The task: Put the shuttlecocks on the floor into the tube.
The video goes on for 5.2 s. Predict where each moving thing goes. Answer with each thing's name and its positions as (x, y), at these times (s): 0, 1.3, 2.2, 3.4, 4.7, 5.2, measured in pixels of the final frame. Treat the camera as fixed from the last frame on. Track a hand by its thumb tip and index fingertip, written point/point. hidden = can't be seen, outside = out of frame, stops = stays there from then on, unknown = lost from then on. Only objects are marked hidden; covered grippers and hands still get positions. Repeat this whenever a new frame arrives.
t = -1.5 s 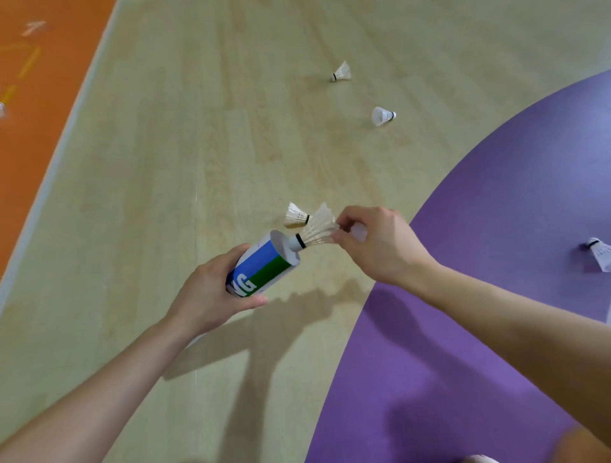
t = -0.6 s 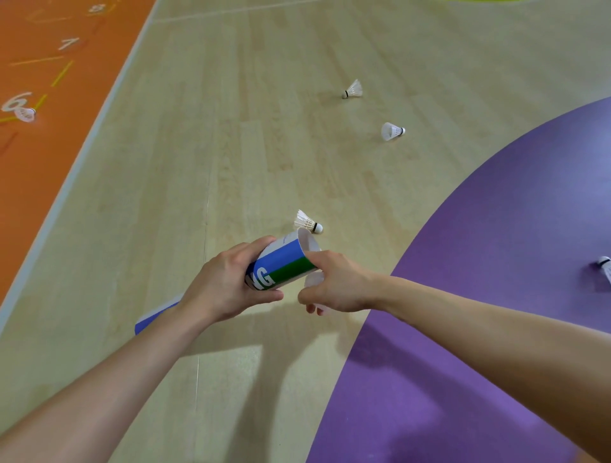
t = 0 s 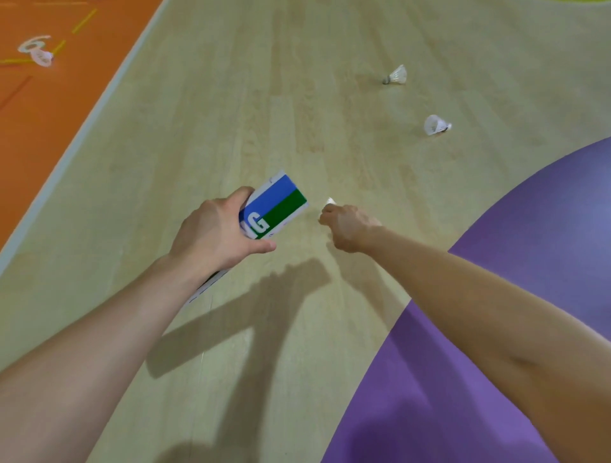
blue, green and white shuttlecock tube: (260, 217) (210, 241) (306, 216) hidden outside outside
translucent plastic lid: hidden (295, 250) (432, 201) hidden hidden hidden
white feather shuttlecock: (329, 204) (248, 197) hidden hidden hidden hidden
left hand: (275, 243)/(257, 202) (236, 263)/(213, 211) (324, 241)/(313, 194) unknown
right hand: (341, 230)/(325, 222) (264, 226)/(257, 223) (424, 220)/(410, 190) unknown

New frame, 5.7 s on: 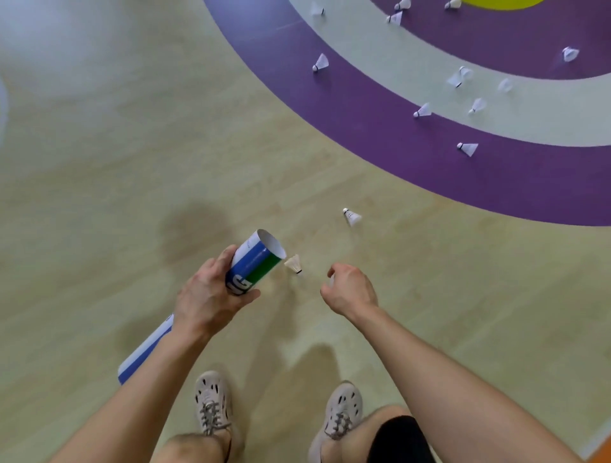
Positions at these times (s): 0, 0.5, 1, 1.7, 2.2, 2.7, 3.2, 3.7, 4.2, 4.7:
blue, green and white shuttlecock tube: (243, 273) (261, 258) (266, 254) (276, 254) (291, 250) (298, 231) (202, 35) outside outside outside
translucent plastic lid: hidden hidden (330, 246) (307, 273) (331, 264) (361, 265) (392, 153) (426, 37) outside outside
white feather shuttlecock: (294, 264) (290, 263) (317, 230) hidden hidden hidden hidden hidden hidden hidden
left hand: (260, 289)/(239, 244) (268, 270)/(263, 243) (274, 268)/(270, 239) (283, 267)/(283, 239) (298, 262)/(296, 233) (308, 248)/(301, 209) (236, 84)/outside outside outside outside
right hand: (329, 286)/(330, 277) (298, 268)/(287, 254) (321, 237)/(321, 234) (297, 273)/(288, 260) (319, 261)/(317, 250) (351, 257)/(355, 248) (369, 178)/(378, 144) (407, 43)/(417, 40) outside outside

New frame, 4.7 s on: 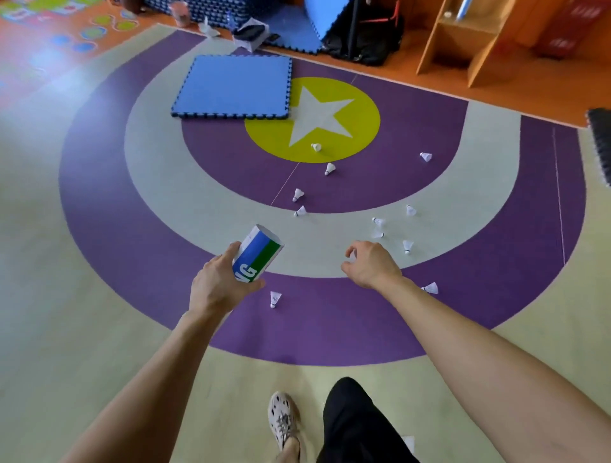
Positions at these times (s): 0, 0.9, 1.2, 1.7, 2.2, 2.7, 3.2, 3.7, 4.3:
blue, green and white shuttlecock tube: (248, 264) (259, 122) (261, 113) (273, 155) (286, 172) (283, 173) (288, 174) (288, 172) (293, 172)
translucent plastic lid: (352, 256) hidden hidden hidden (304, 190) (317, 165) (313, 161) (306, 168) (305, 173)
white feather shuttlecock: (298, 195) (298, 195) (298, 195) (298, 195) (297, 191) (306, 163) (302, 160) (299, 162) hidden
left hand: (265, 281)/(242, 245) (266, 132)/(257, 114) (266, 122)/(259, 106) (277, 160)/(272, 147) (288, 178)/(286, 166) (285, 179)/(283, 168) (290, 180)/(289, 169) (291, 179)/(290, 166) (296, 178)/(296, 164)
right hand: (347, 263)/(349, 257) (313, 143)/(311, 144) (305, 136)/(304, 135) (303, 170)/(301, 171) (302, 191)/(301, 192) (313, 166)/(313, 167) (309, 161)/(308, 162) (303, 170)/(299, 163) (301, 176)/(301, 172)

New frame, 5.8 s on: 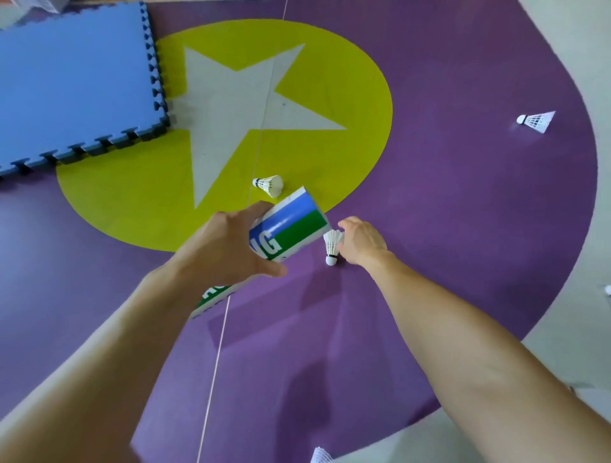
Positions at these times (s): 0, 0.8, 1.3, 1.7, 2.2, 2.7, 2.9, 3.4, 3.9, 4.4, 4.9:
blue, green and white shuttlecock tube: (268, 238) (257, 241) (237, 250) (204, 225) (195, 226) (237, 222) (267, 218) (317, 209) (327, 203) (321, 224) (309, 219)
translucent plastic lid: hidden (326, 246) (288, 265) (285, 209) (296, 193) (308, 176) (342, 162) (445, 177) (416, 214) (382, 252) (419, 194)
white feather shuttlecock: (333, 245) (292, 212) hidden hidden hidden hidden hidden hidden hidden hidden hidden
white feather shuttlecock: (269, 185) (269, 185) (269, 185) (269, 185) (265, 184) (284, 183) (317, 160) (402, 159) (383, 173) hidden hidden
left hand: (289, 268)/(279, 214) (272, 268)/(265, 220) (253, 277)/(251, 223) (221, 244)/(197, 202) (208, 243)/(183, 206) (250, 238)/(229, 196) (283, 230)/(265, 185) (330, 231)/(317, 183) (340, 228)/(332, 170) (335, 249)/(338, 191) (327, 245)/(316, 188)
right hand: (346, 240)/(344, 225) (305, 238)/(299, 233) (266, 273)/(263, 265) (270, 219)/(270, 213) (260, 206)/(263, 193) (292, 178)/(296, 171) (326, 159)/(324, 149) (422, 161)/(418, 164) (395, 212)/(379, 194) (375, 266)/(366, 248) (394, 216)/(391, 155)

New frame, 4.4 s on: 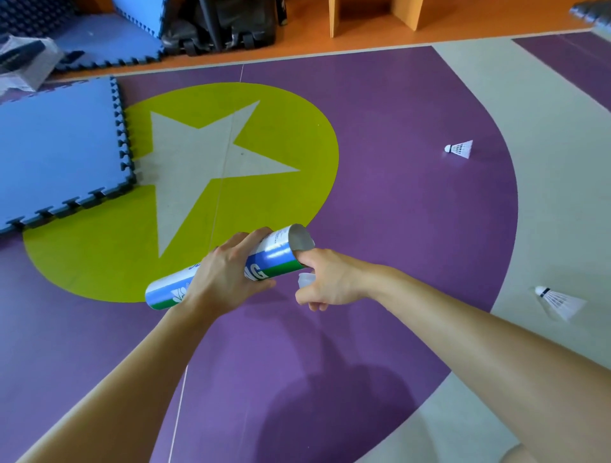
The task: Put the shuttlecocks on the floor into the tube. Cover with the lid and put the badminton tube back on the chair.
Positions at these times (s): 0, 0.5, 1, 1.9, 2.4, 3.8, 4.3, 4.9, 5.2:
blue, green and white shuttlecock tube: (259, 262) (244, 259) (264, 266) (250, 268) (247, 261) hidden outside outside outside
translucent plastic lid: (307, 281) (328, 229) (300, 237) (297, 247) (293, 224) hidden outside outside outside
left hand: (274, 282)/(269, 231) (264, 280)/(251, 230) (284, 291)/(279, 237) (273, 286)/(272, 229) (270, 283)/(255, 227) unknown
right hand: (301, 294)/(294, 279) (310, 249)/(305, 198) (300, 214)/(285, 199) (288, 231)/(286, 209) (317, 275)/(320, 246) outside outside outside outside

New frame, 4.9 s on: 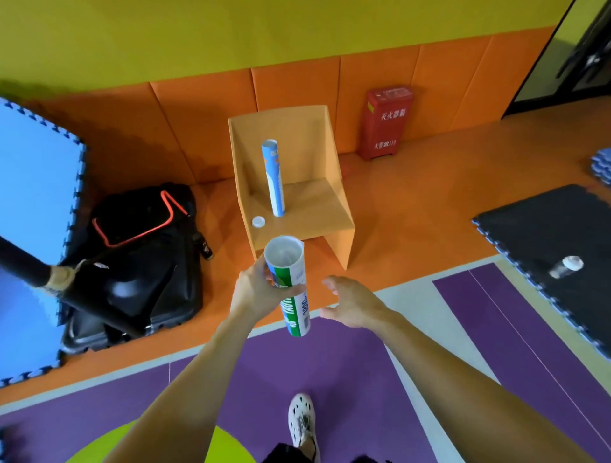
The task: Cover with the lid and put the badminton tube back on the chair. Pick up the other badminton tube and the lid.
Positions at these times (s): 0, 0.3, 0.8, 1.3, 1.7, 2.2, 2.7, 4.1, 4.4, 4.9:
blue, green and white shuttlecock tube: (290, 286) (305, 218) (318, 172) (315, 177) (314, 175) (307, 156) (305, 151) stops
translucent plastic lid: (284, 251) (300, 173) (318, 135) (310, 142) (310, 137) (306, 123) (302, 117) (301, 121) (301, 121) hidden
light blue shuttlecock tube: (274, 179) (274, 179) (274, 179) (274, 179) (277, 179) (280, 173) (281, 171) hidden (241, 234) (236, 244)
left hand: (305, 289)/(283, 263) (294, 215)/(287, 200) (281, 163)/(277, 155) (280, 161)/(272, 144) (282, 160)/(275, 150) (284, 154)/(274, 144) (285, 151)/(277, 141) unknown
right hand: (320, 310)/(324, 279) (299, 219)/(308, 203) (311, 163)/(321, 149) (307, 167)/(315, 153) (307, 161)/(313, 148) (302, 145)/(308, 130) (298, 137)/(308, 124) unknown

